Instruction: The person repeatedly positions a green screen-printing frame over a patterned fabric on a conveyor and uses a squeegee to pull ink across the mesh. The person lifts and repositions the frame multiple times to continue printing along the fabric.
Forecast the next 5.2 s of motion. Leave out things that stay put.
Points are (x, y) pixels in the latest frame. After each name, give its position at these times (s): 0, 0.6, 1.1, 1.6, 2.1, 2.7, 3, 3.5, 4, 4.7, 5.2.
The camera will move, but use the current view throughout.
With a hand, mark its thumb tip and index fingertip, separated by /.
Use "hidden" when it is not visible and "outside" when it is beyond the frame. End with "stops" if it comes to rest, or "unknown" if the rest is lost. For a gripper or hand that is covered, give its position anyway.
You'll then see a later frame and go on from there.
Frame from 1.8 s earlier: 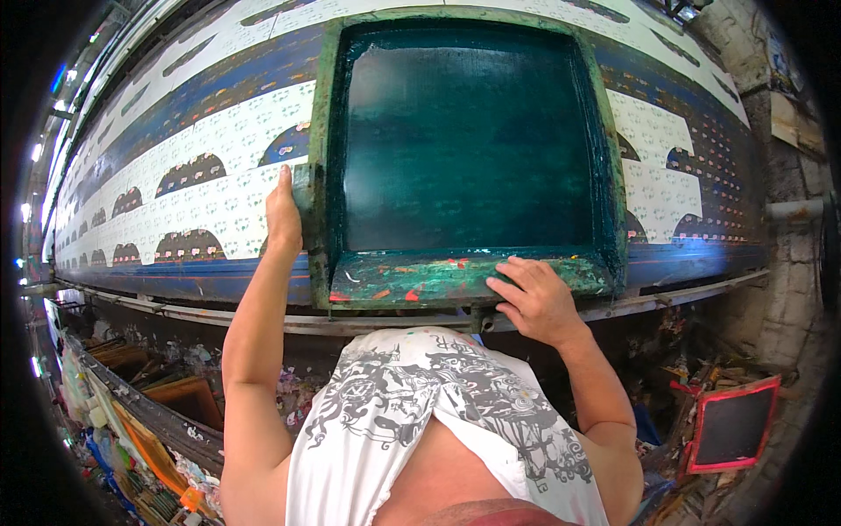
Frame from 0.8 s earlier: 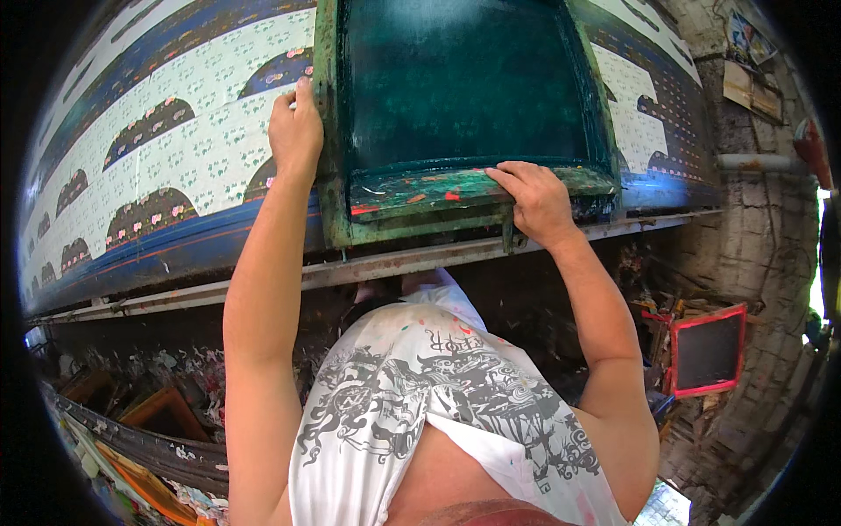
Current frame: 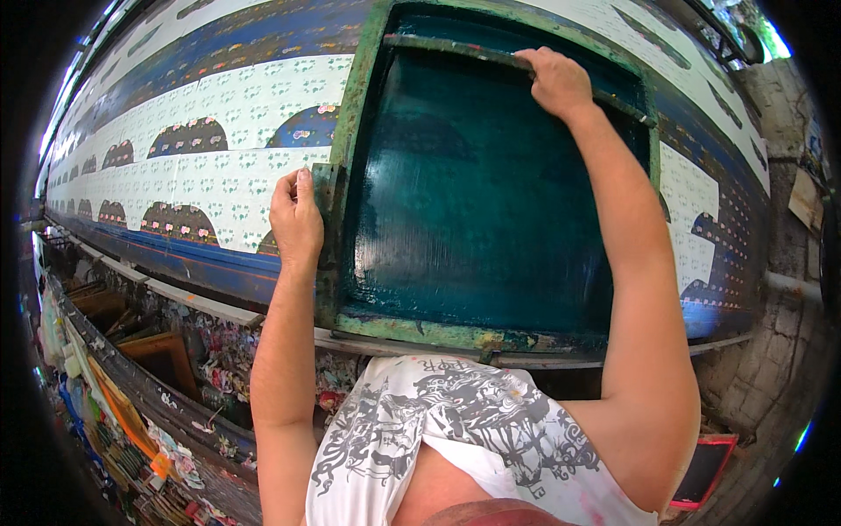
green screen-printing frame: (497, 181) (497, 181) (497, 181) (497, 181) (514, 180) (539, 188) (554, 196) (638, 229) (687, 228) (675, 215) (674, 217)
paint-stained green squeegee: (526, 66) (532, 51) (514, 201) (493, 307) (502, 315) (513, 320) (525, 327) (617, 336) (696, 320) (685, 312) (684, 311)
left hand: (302, 172)/(305, 178) (300, 172)/(303, 182) (309, 152)/(312, 162) (318, 134)/(313, 144) (298, 138)/(295, 158) (286, 147)/(288, 174) (288, 148)/(296, 169) (337, 125)/(364, 154) (630, 181)/(616, 199) (649, 220)/(641, 231) (653, 224)/(642, 226)
right hand: (538, 71)/(519, 55) (538, 59)/(526, 41) (530, 209)/(519, 192) (486, 322)/(498, 293) (633, 293)/(640, 271) (665, 297)/(651, 267) (685, 307)/(667, 271) (731, 303)/(716, 265) (744, 285)/(738, 268) (738, 287)/(729, 272) (730, 286)/(727, 273)

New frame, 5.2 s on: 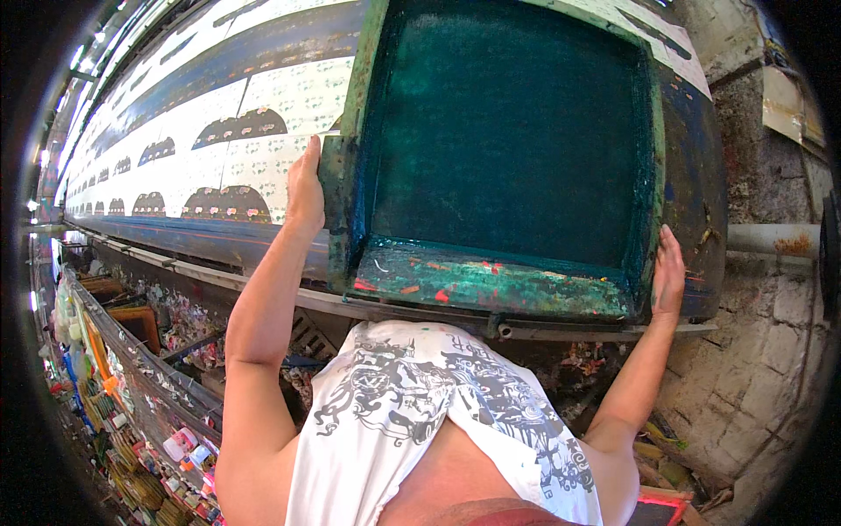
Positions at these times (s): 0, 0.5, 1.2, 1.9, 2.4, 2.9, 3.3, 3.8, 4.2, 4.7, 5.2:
green screen-printing frame: (506, 142) (503, 147) (500, 154) (500, 154) (500, 154) (500, 154) (500, 154) (500, 154) (515, 158) (517, 156) (558, 163)
paint-stained green squeegee: (493, 283) (497, 276) (494, 274) (521, 76) (511, 27) (512, 59) (504, 192) (498, 262) (504, 275) (504, 280) (533, 285)
left hand: (313, 140)/(340, 150) (330, 132)/(351, 155) (345, 130)/(351, 142) (325, 145)/(335, 158) (325, 151)/(331, 162) (329, 144)/(331, 159) (337, 130)/(341, 142) (339, 121)/(338, 138) (319, 128)/(314, 149) (322, 136)/(318, 169) (318, 135)/(317, 169)
right hand: (667, 247)/(665, 226) (533, 305)/(524, 283) (522, 290)/(499, 265) (527, 77)/(508, 64) (515, 28)/(500, 15) (508, 65)/(498, 54) (508, 202)/(497, 186) (479, 294)/(488, 260) (651, 262)/(659, 238) (658, 260)/(651, 241) (698, 277)/(686, 236)

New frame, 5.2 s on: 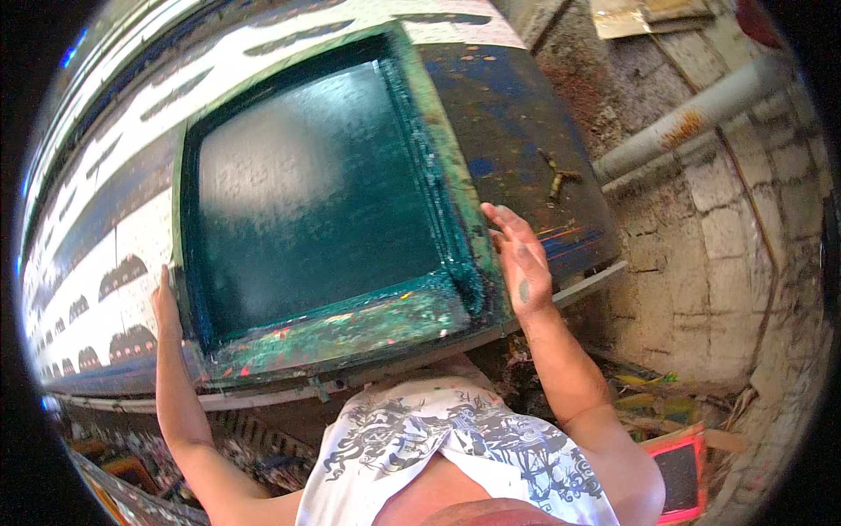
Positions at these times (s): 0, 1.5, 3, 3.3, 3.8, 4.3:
green screen-printing frame: (322, 210) (298, 270) (230, 393) (231, 313) (248, 140) (304, 26)
paint-stained green squeegee: (342, 334) (411, 346) (408, 359) (402, 299) (414, 168) (439, 113)
left hand: (164, 266)/(176, 293) (202, 474)/(202, 455) outside outside (296, 512)/(291, 514) (231, 443)/(218, 465)
right hand: (519, 245)/(495, 205) (531, 134)/(462, 103) (261, 102)/(225, 140) (321, 45)/(273, 74) outside outside

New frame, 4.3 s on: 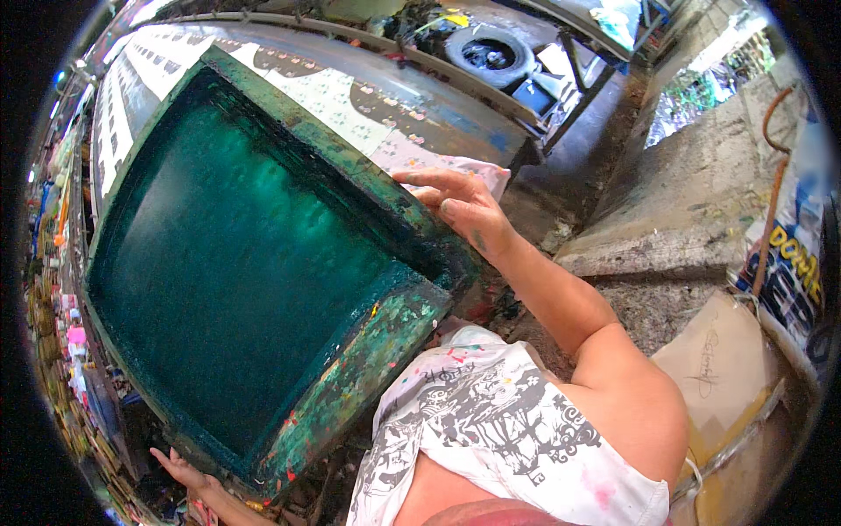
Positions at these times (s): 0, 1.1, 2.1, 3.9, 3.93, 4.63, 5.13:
green screen-printing frame: (243, 270) (200, 39) outside (179, 42) (177, 45) (176, 58) (180, 60)
paint-stained green squeegee: (355, 375) (290, 20) outside (250, 23) (250, 22) (247, 34) (239, 36)
right hand: (447, 203)/(404, 179) outside outside (210, 10)/(199, 26) (212, 10)/(201, 25) (210, 26)/(200, 34) (247, 23)/(235, 25)

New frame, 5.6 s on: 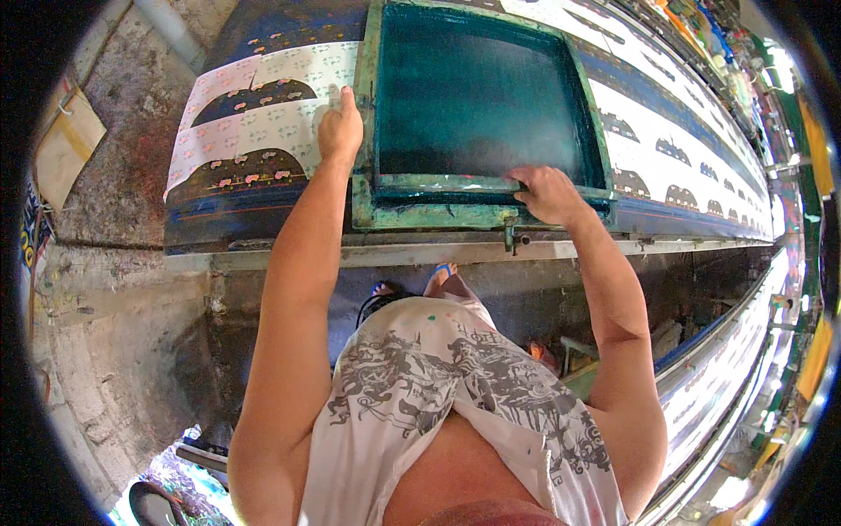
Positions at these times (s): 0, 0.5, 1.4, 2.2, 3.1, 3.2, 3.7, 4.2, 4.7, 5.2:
green screen-printing frame: (480, 116) (480, 116) (480, 116) (480, 116) (507, 113) (506, 113) (516, 109) (565, 112) (668, 147) (696, 165)
paint-stained green squeegee: (493, 185) (494, 138) (486, 39) (495, 180) (488, 210) (487, 211) (498, 213) (521, 201) (637, 201) (679, 219)
left hand: (346, 88)/(348, 119) (345, 95)/(346, 126) (332, 108)/(330, 134) (342, 90)/(336, 117) (314, 99)/(302, 129) (316, 99)/(303, 130) (312, 102)/(307, 132) (311, 89)/(315, 112) (494, 57)/(499, 89) (622, 123)/(608, 134)
right hand: (518, 196)/(507, 178) (515, 149)/(497, 129) (491, 44)/(479, 36) (509, 189)/(496, 174) (618, 185)/(605, 172) (615, 185)/(600, 173) (637, 189)/(614, 174) (663, 176)/(639, 151) (711, 179)/(693, 164) (718, 199)/(708, 192)

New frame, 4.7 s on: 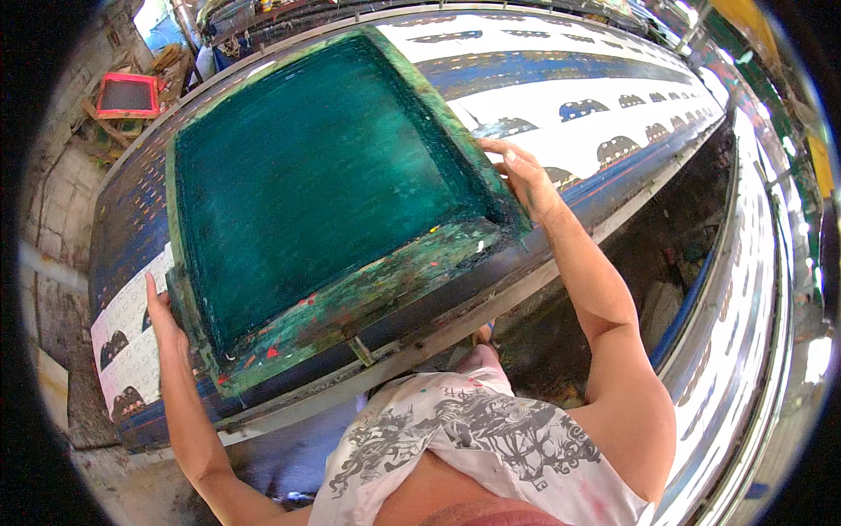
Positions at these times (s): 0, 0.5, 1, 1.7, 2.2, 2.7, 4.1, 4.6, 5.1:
green screen-printing frame: (335, 204) (485, 144) (504, 140) (496, 143) (492, 150) (492, 150) (492, 150) (492, 150) (496, 156)
paint-stained green squeegee: (368, 300) (527, 229) (552, 224) (552, 218) (537, 202) (532, 200) (487, 138) (543, 208) (563, 213)
left hand: (150, 272)/(185, 279) (308, 202)/(329, 213) (359, 195)/(364, 205) (377, 187)/(384, 218) (381, 185)/(380, 216) (381, 188)/(388, 215) (371, 197)/(375, 223) (368, 185)/(365, 212) (336, 208)/(326, 240)
right hand: (507, 152)/(479, 145) (599, 141)/(581, 140) (616, 144)/(597, 142) (576, 230)/(564, 215) (556, 201)/(539, 196) (553, 196)/(529, 188) (500, 140)/(485, 133) (546, 212)/(537, 199) (603, 171)/(596, 163)

